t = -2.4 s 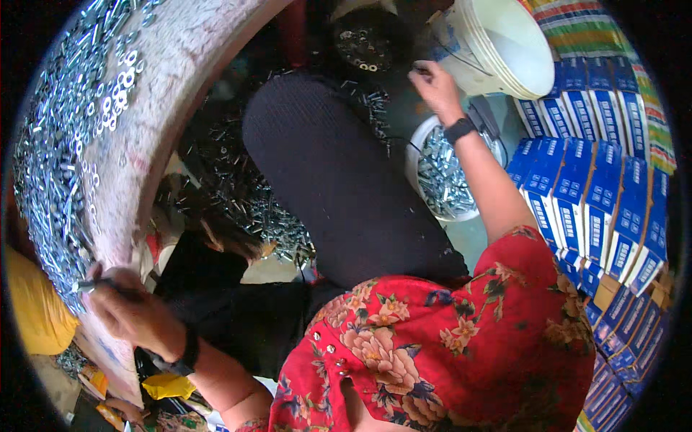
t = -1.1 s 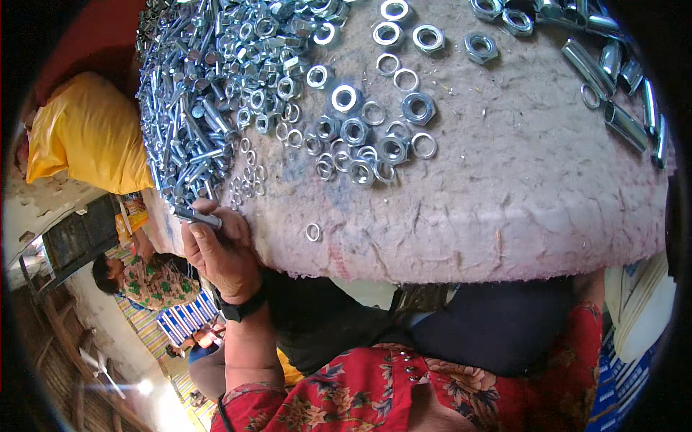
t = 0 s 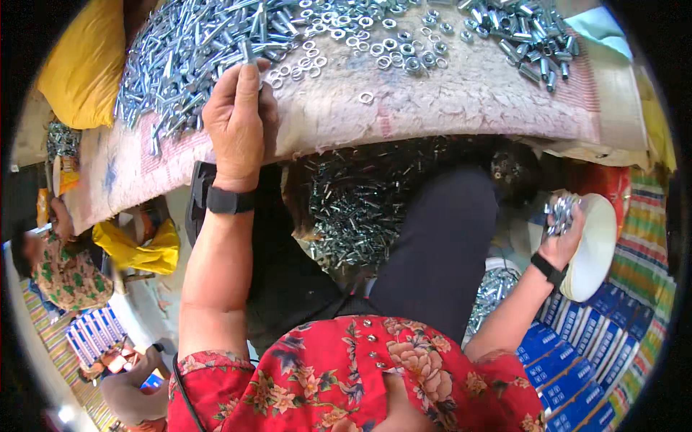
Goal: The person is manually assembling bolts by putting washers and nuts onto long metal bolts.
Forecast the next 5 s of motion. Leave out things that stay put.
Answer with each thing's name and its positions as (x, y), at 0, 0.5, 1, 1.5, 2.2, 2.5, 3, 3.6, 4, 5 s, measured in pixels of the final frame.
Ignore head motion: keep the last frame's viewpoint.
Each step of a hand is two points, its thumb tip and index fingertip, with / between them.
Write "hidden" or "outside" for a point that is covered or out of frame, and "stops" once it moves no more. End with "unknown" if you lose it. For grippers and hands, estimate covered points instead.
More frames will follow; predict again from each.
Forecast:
long steel bolt with sleeve: (248, 54) (247, 68) (246, 85) (277, 121) (242, 137) (251, 135) (287, 138) (378, 171) (359, 149) (321, 170)
handful of flat washers: (560, 214) (357, 26) (325, 47) stops
flat steel washer: hidden hidden hidden (275, 94) (243, 138) (252, 138) (286, 143) (373, 173) (358, 151) (317, 172)
small spring washer: hidden hidden hidden hidden hidden hidden (298, 114) (377, 171) (360, 147) (320, 171)
steel hex nut: hidden hidden hidden hidden hidden hidden hidden hidden (430, 60) (338, 156)
left hand: (248, 71)/(267, 67) (242, 83)/(268, 83) (243, 102)/(267, 105) (270, 137)/(296, 147) (238, 150)/(264, 152) (245, 148)/(273, 149) (280, 154)/(305, 166) (361, 186)/(375, 196) (345, 161)/(364, 175) (306, 181)/(326, 200)
right hand: (577, 205)/(574, 198) outside outside (290, 104)/(280, 94) (292, 89)/(295, 84) (300, 88)/(305, 79) (304, 121)/(305, 112) (401, 154)/(399, 132) (426, 65)/(429, 52) (349, 167)/(326, 141)

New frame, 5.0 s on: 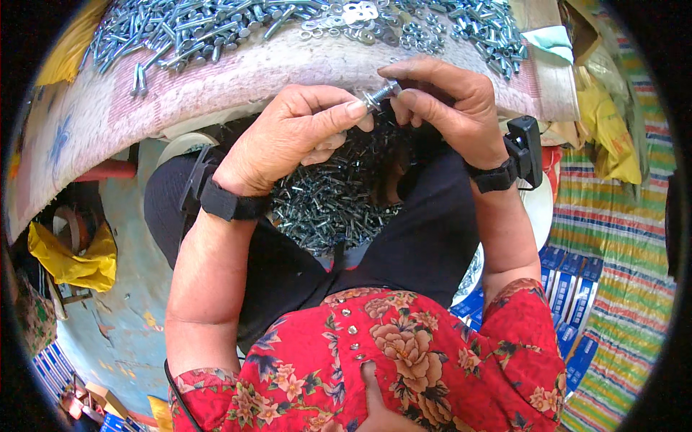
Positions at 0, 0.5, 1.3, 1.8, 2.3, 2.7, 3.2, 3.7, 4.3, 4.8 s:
long steel bolt with sleeve: (373, 99) (365, 108) (345, 104) hidden hidden hidden hidden hidden hidden hidden
long steel bolt: (279, 22) (279, 22) (279, 22) (275, 23) (271, 24) (239, 84) (276, 54) (281, 54) (321, 67) (362, 97)
flat steel washer: (368, 102) (364, 109) (342, 107) hidden hidden hidden hidden hidden hidden hidden
small spring washer: (371, 100) (368, 107) (345, 103) hidden hidden hidden hidden hidden hidden hidden
steel hex nut: (394, 87) (375, 105) (357, 96) hidden hidden hidden hidden hidden hidden hidden
left hand: (361, 106)/(366, 131) (359, 119)/(361, 130) (331, 111)/(343, 132) (296, 46)/(282, 44) (270, 28)/(258, 21) (228, 28)/(255, 39) (274, 61)/(288, 57) (281, 61)/(295, 61) (323, 74)/(332, 74) (352, 107)/(359, 96)
right hand: (401, 98)/(385, 74) (376, 99)/(385, 94) (376, 107)/(361, 79) (391, 152)/(397, 131) (406, 132)/(408, 124) (427, 30)/(425, 28) outside (494, 21)/(491, 15) (437, 12)/outside (385, 89)/(380, 75)

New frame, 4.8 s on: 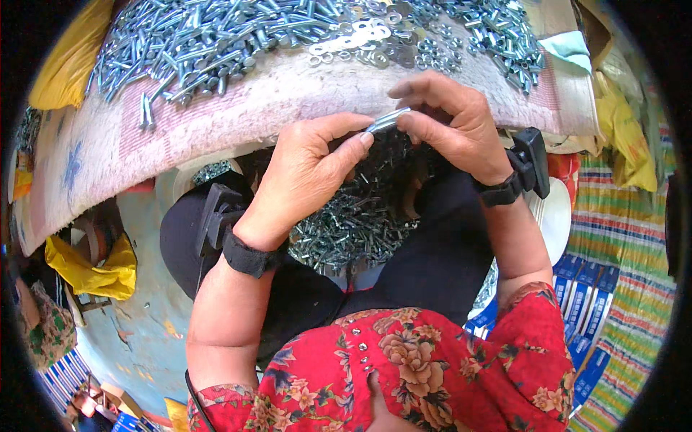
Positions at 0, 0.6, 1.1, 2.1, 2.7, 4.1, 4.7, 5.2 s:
long steel bolt: (377, 126) (290, 94) (250, 96) (278, 92) (414, 113) (402, 124) (333, 112) (367, 181)
metal sleeve tube: (391, 118) (301, 112) (274, 118) (297, 119) hidden hidden hidden hidden
flat steel washer: hidden (307, 102) (275, 98) (300, 96) (402, 112) (397, 119) (345, 100) (375, 168)
small spring washer: hidden hidden hidden (319, 50) (414, 106) (400, 115) (346, 96) (363, 134)
steel hex nut: hidden hidden hidden hidden hidden (411, 107) (350, 84) (392, 159)
left hand: (368, 141)/(375, 126) (299, 115)/(317, 105) (269, 107)/(285, 97) (295, 107)/(310, 96) (397, 128)/(408, 110) (390, 133)/(400, 117) (343, 120)/(354, 124) (371, 181)/(376, 171)
right hand: (401, 122)/(396, 107) (359, 46)/(358, 36) (330, 61)/(331, 56) (324, 50)/(315, 50) (425, 104)/(413, 101) (423, 118)/(419, 99) (301, 257)/(301, 185) (383, 170)/(399, 158)

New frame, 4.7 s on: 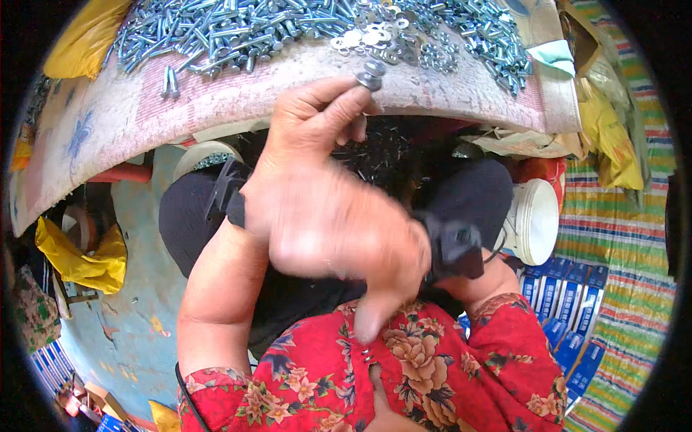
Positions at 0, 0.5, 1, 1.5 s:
long steel bolt: (370, 78) (392, 142) (389, 144) (389, 156)
flat steel washer: (369, 81) (389, 144) (386, 145) (385, 157)
small spring washer: (370, 78) (381, 112) (390, 143) (389, 156)
steel hex nut: (374, 68) (404, 136) (398, 140) (398, 153)
left hand: (366, 97)/(374, 103) (385, 154)/(388, 147) (381, 155)/(382, 150) (378, 168)/(379, 163)
right hand: (334, 196)/(344, 127) (396, 144)/(410, 137) (418, 142)/(423, 114) (409, 144)/(423, 95)

